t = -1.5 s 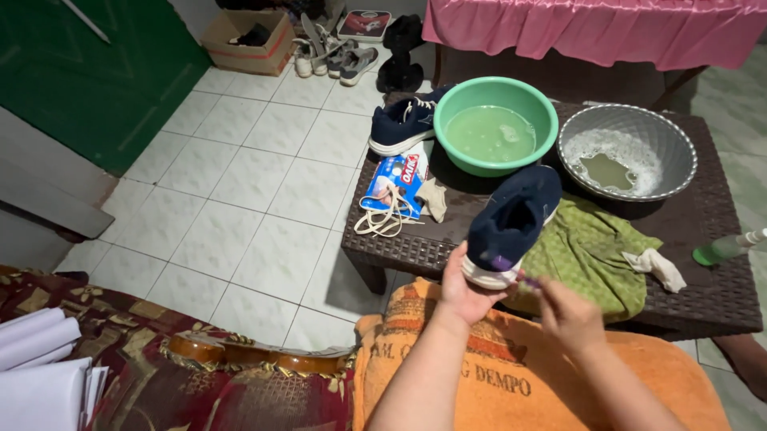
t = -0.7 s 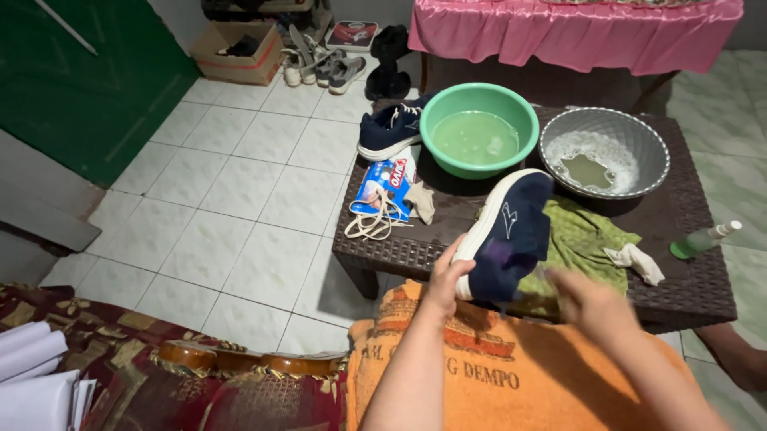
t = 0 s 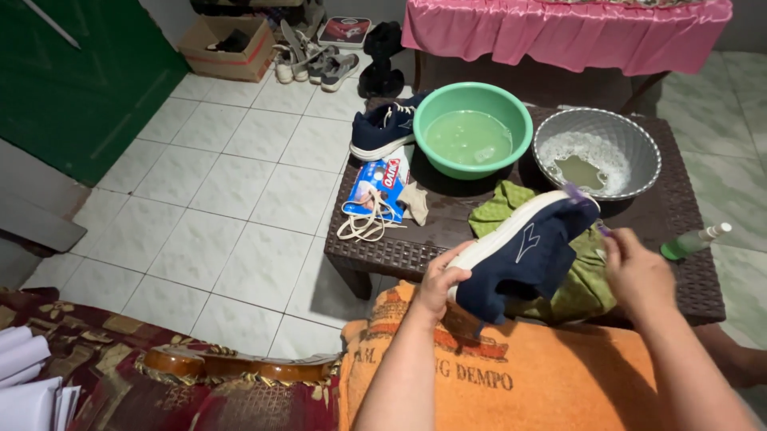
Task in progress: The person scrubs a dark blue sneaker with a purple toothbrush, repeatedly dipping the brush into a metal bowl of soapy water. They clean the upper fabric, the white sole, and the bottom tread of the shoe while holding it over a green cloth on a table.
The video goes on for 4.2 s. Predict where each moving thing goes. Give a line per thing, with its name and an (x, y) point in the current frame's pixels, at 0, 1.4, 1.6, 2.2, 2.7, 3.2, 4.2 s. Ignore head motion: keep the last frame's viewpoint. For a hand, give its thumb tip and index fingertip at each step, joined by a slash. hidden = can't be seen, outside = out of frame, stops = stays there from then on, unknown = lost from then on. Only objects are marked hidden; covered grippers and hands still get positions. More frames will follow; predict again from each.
dark blue sneaker without laces: (524, 254) (510, 239) (501, 236) (487, 240) (479, 230) (485, 240) (487, 244)
purple toothbrush: (591, 214) (605, 207) (594, 200) (499, 152) (504, 219) (541, 237) (537, 248)
left hand: (468, 272)/(473, 244) (449, 255)/(461, 237) (448, 252)/(455, 236) (446, 244)/(443, 238) (435, 234)/(434, 234) (449, 242)/(436, 228) (450, 249)/(440, 231)
right hand: (606, 240)/(607, 241) (619, 234)/(616, 228) (607, 225)/(607, 221) (518, 153)/(515, 151) (540, 237)/(516, 218) (559, 261)/(557, 246) (558, 280)/(549, 261)

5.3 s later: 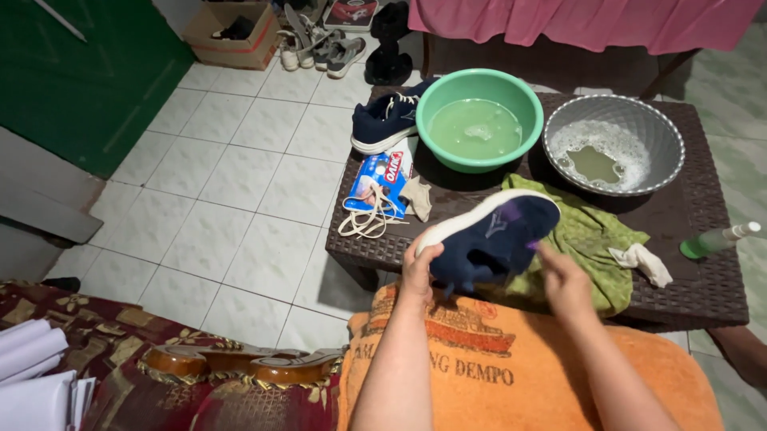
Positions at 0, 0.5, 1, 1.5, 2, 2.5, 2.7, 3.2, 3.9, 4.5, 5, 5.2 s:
dark blue sneaker without laces: (488, 239) (491, 243) (498, 253) (506, 253) (508, 242) (503, 246) (501, 244) (502, 220) (504, 233) (500, 229) (487, 224) (484, 228)
purple toothbrush: (526, 235) (507, 258) (523, 255) (504, 281) (507, 292) (488, 291) (503, 288) (498, 277) (577, 202) (508, 147) (539, 150) (512, 240)
left hand: (440, 243)/(432, 227) (446, 245)/(442, 224) (452, 259)/(459, 233) (458, 251)/(470, 234) (456, 245)/(467, 232) (459, 257)/(500, 257) (451, 266)/(487, 259) (449, 255)/(470, 260) (498, 291)/(450, 250) (488, 270)/(456, 246) (466, 253)/(443, 242) (464, 258)/(440, 246)
right hand: (542, 265)/(536, 245) (526, 286)/(520, 266) (543, 282)/(533, 261) (546, 314)/(525, 294) (548, 329)/(531, 303) (539, 339)/(514, 303) (529, 332)/(527, 296) (523, 304)/(516, 285) (595, 229)/(594, 218) (532, 140)/(526, 144) (559, 172)/(562, 168) (535, 264)/(527, 258)

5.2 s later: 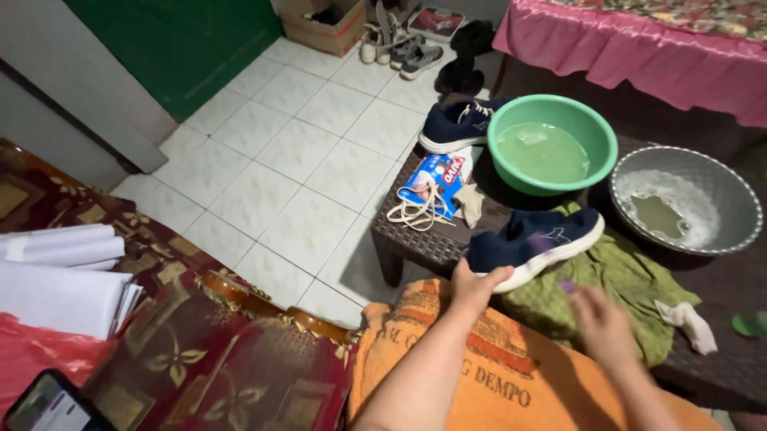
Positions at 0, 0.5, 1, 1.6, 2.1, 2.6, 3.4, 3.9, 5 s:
dark blue sneaker without laces: (535, 247) (531, 270) (523, 268) (542, 274) (543, 276) (538, 276) (542, 285) (544, 281) (539, 259)
purple toothbrush: (556, 268) (535, 292) (607, 277) (573, 286) (604, 278) (550, 285) (591, 300) (575, 303) (521, 292)
left hand: (509, 269)/(484, 254) (497, 290)/(463, 277) (484, 285)/(467, 276) (501, 293)/(486, 270) (508, 301)/(488, 275) (503, 303)/(484, 270) (502, 305)/(482, 258) (507, 307)/(484, 258) (483, 261)/(464, 259)
right hand: (574, 297)/(567, 290) (555, 318)/(540, 304) (609, 303)/(607, 300) (587, 306)/(576, 306) (607, 303)/(603, 302) (564, 314)/(561, 309) (610, 321)/(607, 321) (585, 324)/(580, 319) (553, 308)/(557, 304)

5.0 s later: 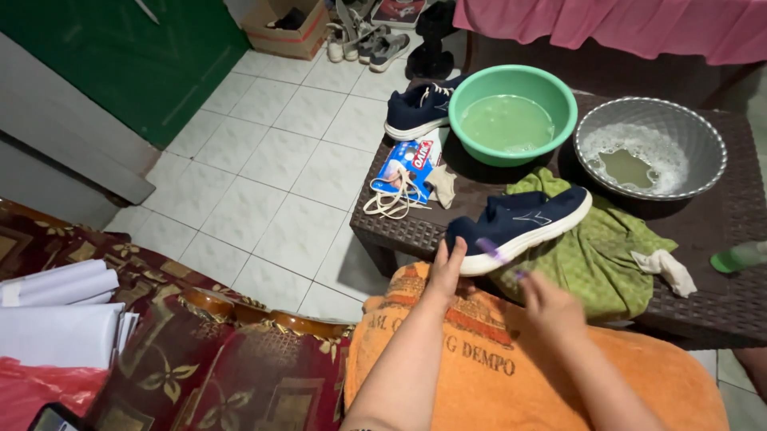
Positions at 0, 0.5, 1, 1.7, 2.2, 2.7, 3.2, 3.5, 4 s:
dark blue sneaker without laces: (518, 227) (518, 229) (518, 227) (527, 234) (524, 223) (524, 230) (519, 227) (526, 241) (528, 249)
purple toothbrush: (507, 262) (556, 243) (583, 179) (536, 131) (603, 180) (523, 247) (551, 250) (560, 249) (570, 261)
left hand: (463, 237)/(448, 239) (466, 236)/(446, 241) (477, 245)/(456, 237) (480, 244)/(481, 231) (488, 255)/(474, 234) (492, 260)/(469, 233) (486, 255)/(467, 235) (494, 272)/(473, 235) (489, 282)/(475, 230)
right hand: (539, 273)/(543, 269) (560, 262)/(568, 259) (598, 204)/(615, 203) (561, 174)/(557, 135) (617, 214)/(617, 202) (541, 280)/(537, 264) (558, 281)/(559, 270) (575, 275)/(574, 269) (585, 283)/(583, 279)

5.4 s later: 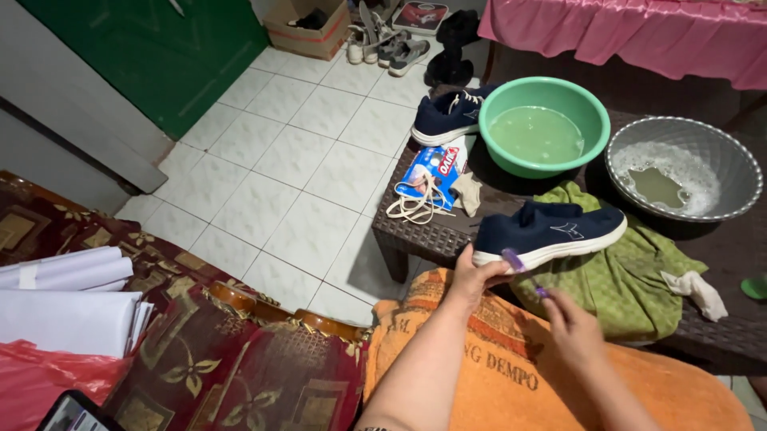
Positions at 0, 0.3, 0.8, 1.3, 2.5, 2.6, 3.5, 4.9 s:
dark blue sneaker without laces: (549, 236) (546, 235) (545, 237) (544, 239) (553, 250) (552, 256) (549, 257) (557, 266)
purple toothbrush: (530, 278) (550, 264) (543, 270) (615, 253) (576, 261) (575, 266) (632, 264) (628, 260)
left hand: (507, 262)/(493, 243) (503, 259)/(492, 245) (498, 261)/(488, 247) (501, 264)/(489, 247) (480, 243)/(493, 236) (472, 242)/(495, 249) (485, 243)/(532, 262) (507, 264)/(507, 247)
right hand: (547, 304)/(543, 293) (566, 295)/(563, 283) (559, 295)/(552, 281) (620, 282)/(616, 287) (588, 292)/(582, 289) (585, 294)/(581, 290) (646, 300)/(643, 292) (643, 284)/(643, 287)

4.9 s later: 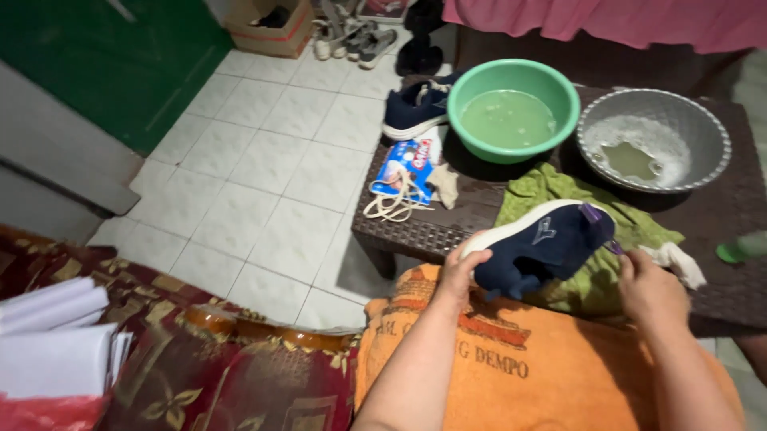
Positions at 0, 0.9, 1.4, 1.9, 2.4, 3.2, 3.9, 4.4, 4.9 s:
dark blue sneaker without laces: (537, 248) (529, 246) (529, 246) (524, 239) (520, 222) (534, 235) (527, 234) (514, 236) (504, 223)
purple toothbrush: (606, 235) (594, 244) (585, 239) (615, 183) (522, 127) (586, 238) (557, 254) (599, 227) (534, 253)
left hand: (487, 251)/(487, 233) (472, 245)/(469, 231) (469, 247)/(472, 233) (459, 233)/(455, 227) (488, 256)/(456, 211) (504, 275)/(478, 230) (500, 275)/(468, 237) (483, 270)/(455, 240) (465, 255)/(445, 243)
right hand: (622, 257)/(623, 260) (601, 264)/(594, 263) (603, 265)/(601, 256) (658, 228)/(640, 197) (553, 133)/(546, 134) (605, 267)/(599, 254) (578, 281)/(576, 264) (612, 260)/(615, 244) (554, 287)/(549, 269)

